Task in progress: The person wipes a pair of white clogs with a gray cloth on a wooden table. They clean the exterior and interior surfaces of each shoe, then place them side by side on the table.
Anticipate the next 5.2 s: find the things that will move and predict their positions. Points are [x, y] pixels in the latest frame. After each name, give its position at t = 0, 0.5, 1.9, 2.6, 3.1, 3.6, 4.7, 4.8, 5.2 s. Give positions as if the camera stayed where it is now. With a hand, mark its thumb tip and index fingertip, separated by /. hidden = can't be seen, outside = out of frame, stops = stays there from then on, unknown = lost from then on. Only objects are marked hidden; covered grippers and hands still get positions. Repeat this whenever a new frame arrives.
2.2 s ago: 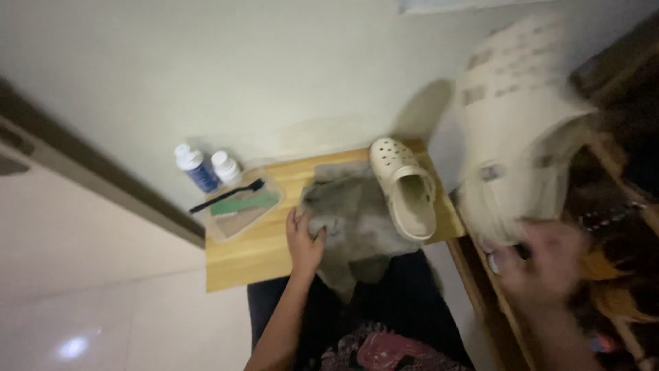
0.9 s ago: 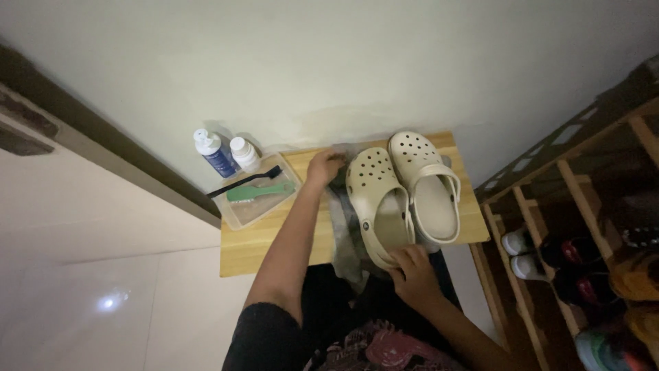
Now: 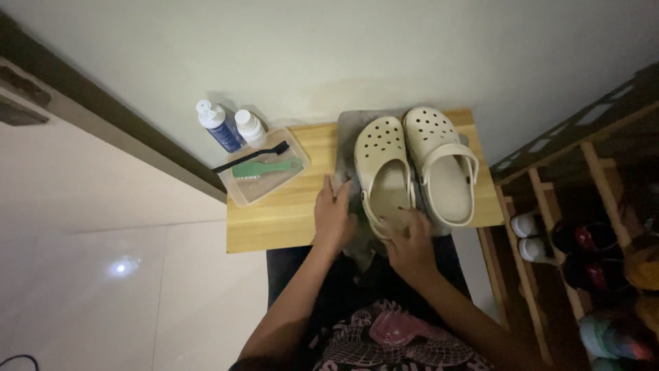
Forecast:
white clog: [384, 173] [385, 178] [385, 178] [385, 178] [385, 178] [385, 178] [384, 179] [382, 179] [374, 182]
gray cloth: [349, 189] [348, 195] [345, 177] [348, 196] [343, 206] [346, 198] [379, 224] stops
left hand: [352, 214]/[345, 180] [336, 230]/[329, 209] [373, 213]/[380, 216] [358, 225]/[363, 220] [346, 252]/[342, 246] [344, 218]/[339, 209] [375, 216]/[363, 182] [372, 215]/[360, 183] [367, 212]/[354, 202]
right hand: [382, 233]/[386, 222] [353, 254]/[367, 259] [383, 226]/[380, 221] [388, 262]/[394, 256] [371, 270]/[386, 241] [442, 232]/[443, 243] [406, 216]/[422, 192] [403, 216]/[416, 192] [411, 210]/[408, 198]

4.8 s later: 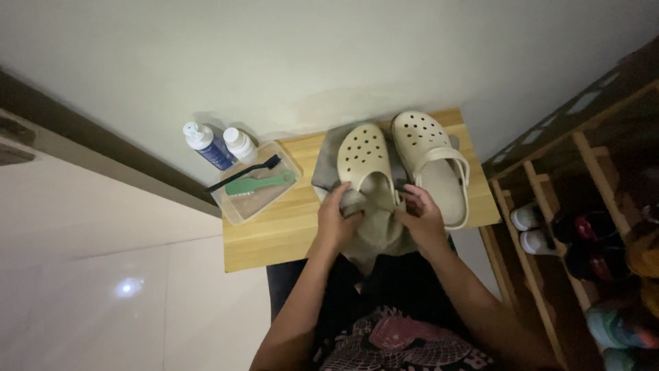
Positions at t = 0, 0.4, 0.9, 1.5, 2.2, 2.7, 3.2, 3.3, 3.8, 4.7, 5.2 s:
white clog: [369, 177] [362, 181] [371, 176] [371, 176] [370, 174] [367, 175] [365, 181] [365, 181] [365, 181] [383, 202] [392, 208]
gray cloth: [371, 222] [368, 220] [358, 231] [369, 224] [349, 212] [348, 211] [367, 223] [367, 223] [359, 241] [345, 220] [354, 229]
left hand: [362, 212]/[349, 183] [357, 210]/[345, 201] [336, 238]/[325, 224] [358, 208]/[342, 197] [376, 233]/[341, 194] [359, 231]/[357, 234] [359, 232]/[362, 209] [339, 227]/[342, 213] [333, 202]/[332, 203] [328, 216]/[316, 212] [355, 163]/[348, 157]
right hand: [393, 211]/[404, 187] [400, 205]/[397, 193] [427, 234]/[419, 228] [411, 235]/[415, 210] [402, 226]/[409, 211] [393, 229]/[384, 201] [387, 208]/[378, 191] [399, 218]/[389, 199] [413, 288]/[407, 285] [415, 216]/[416, 188] [424, 220]/[422, 195]

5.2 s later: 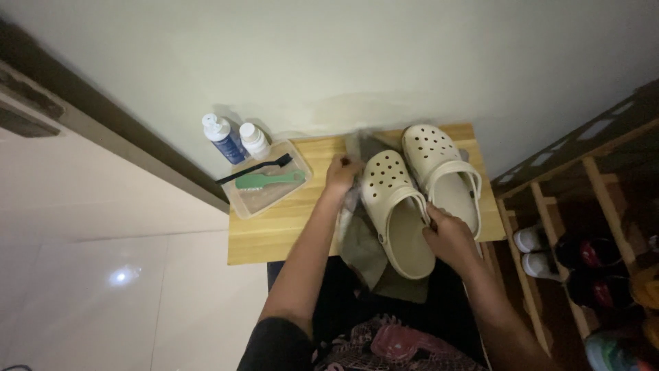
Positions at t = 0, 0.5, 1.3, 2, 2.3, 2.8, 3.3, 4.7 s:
white clog: [397, 212] [405, 216] [404, 213] [378, 213] [373, 213] [381, 214] [380, 212] [384, 217]
white clog: [443, 179] [443, 179] [478, 173] [473, 173] [460, 170] stops
gray cloth: [357, 232] [363, 239] [366, 237] [347, 238] stops
left hand: [364, 166]/[357, 160] [385, 167]/[394, 158] [404, 172]/[373, 155] [361, 164]/[347, 151] [342, 159]/[339, 149] [367, 163]/[369, 159] [374, 176]/[385, 171] [360, 166]/[363, 160]
right hand: [428, 228]/[427, 203] [427, 225]/[426, 216] [511, 181]/[513, 162] [492, 186]/[523, 161] [383, 212]/[389, 197] [393, 213]/[400, 210] [405, 152]/[405, 159] [386, 159]/[380, 157]

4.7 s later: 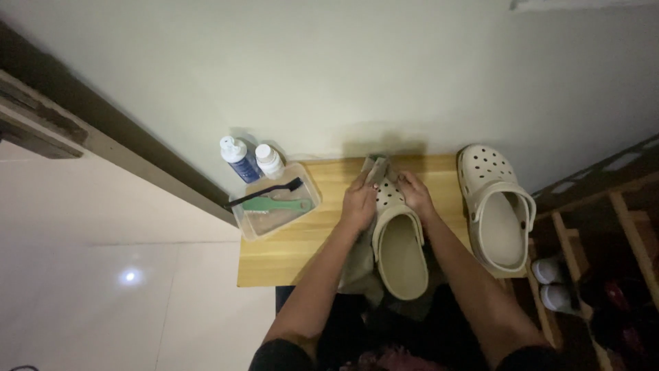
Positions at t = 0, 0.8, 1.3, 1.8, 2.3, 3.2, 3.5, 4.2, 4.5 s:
white clog: [398, 238] [388, 228] [384, 224] [388, 230] [391, 227] [388, 222] [383, 218] stops
gray cloth: [360, 258] [352, 253] [351, 259] [353, 258] [354, 250] [354, 246] [349, 243] [350, 240] [345, 244]
left hand: [376, 185]/[378, 179] [355, 195]/[358, 186] [353, 204]/[349, 202] [369, 203]/[379, 189] [380, 193]/[384, 189] [360, 202]/[358, 188] [336, 183]/[339, 182] [338, 197]/[340, 192] [345, 199]/[343, 194]
right hand: [401, 178]/[395, 176] [405, 188]/[401, 189] [406, 196]/[403, 193] [403, 191]/[399, 183] [415, 189]/[410, 186] [406, 195]/[405, 192] [411, 194]/[407, 192] [418, 190]/[412, 188] [404, 200]/[401, 198]

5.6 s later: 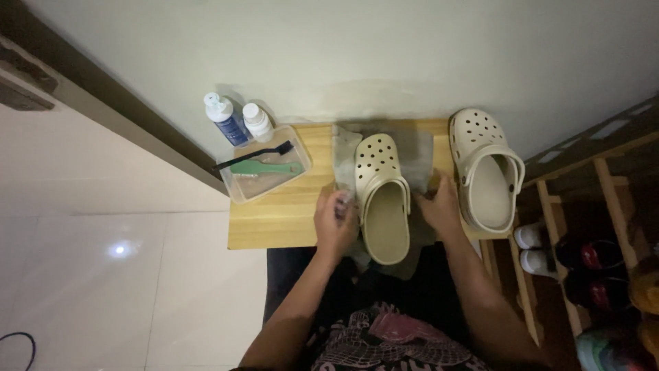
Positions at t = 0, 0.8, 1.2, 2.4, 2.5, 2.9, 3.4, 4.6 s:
gray cloth: [348, 180] [348, 171] [345, 176] [364, 160] [366, 159] [350, 205] [367, 156] [368, 153]
left hand: [354, 204]/[347, 192] [367, 212]/[367, 190] [375, 231]/[374, 235] [374, 190]/[379, 175] [371, 191]/[377, 174] [341, 171]/[343, 161] [359, 177]/[370, 169] [383, 190]/[393, 179]
right hand: [413, 187]/[436, 168] [419, 203]/[411, 189] [424, 196]/[419, 182] [416, 208]/[410, 189] [414, 208]/[409, 189] [425, 205]/[425, 186] [417, 212]/[412, 195] [411, 171]/[414, 175]

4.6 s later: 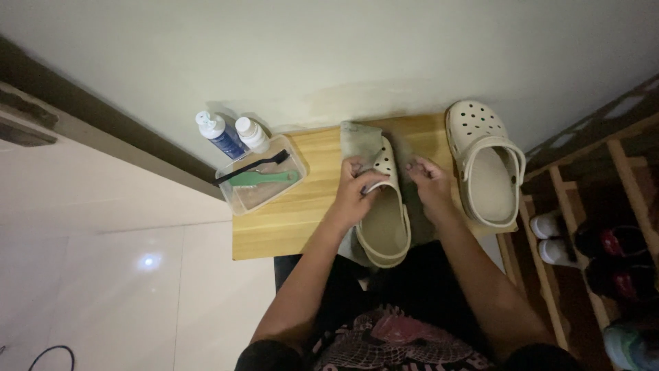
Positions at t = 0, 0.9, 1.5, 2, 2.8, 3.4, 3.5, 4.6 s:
white clog: [383, 204] [384, 207] [379, 197] [384, 192] [387, 188] [384, 175] [383, 175] [383, 182]
gray cloth: [361, 150] [360, 152] [334, 188] [342, 176] [349, 172] [347, 167] [346, 167] [350, 172]
left hand: [379, 186]/[388, 175] [375, 188]/[386, 180] [333, 202]/[299, 187] [355, 225]/[349, 189] [370, 221]/[374, 191] [355, 218]/[363, 194] [356, 214]/[360, 199] [360, 224]/[369, 200]
right hand: [406, 165]/[410, 169] [408, 172]/[393, 171] [431, 187]/[434, 169] [411, 202]/[419, 176] [407, 207]/[417, 182] [422, 211]/[417, 197] [413, 213]/[409, 202] [415, 205]/[406, 194]

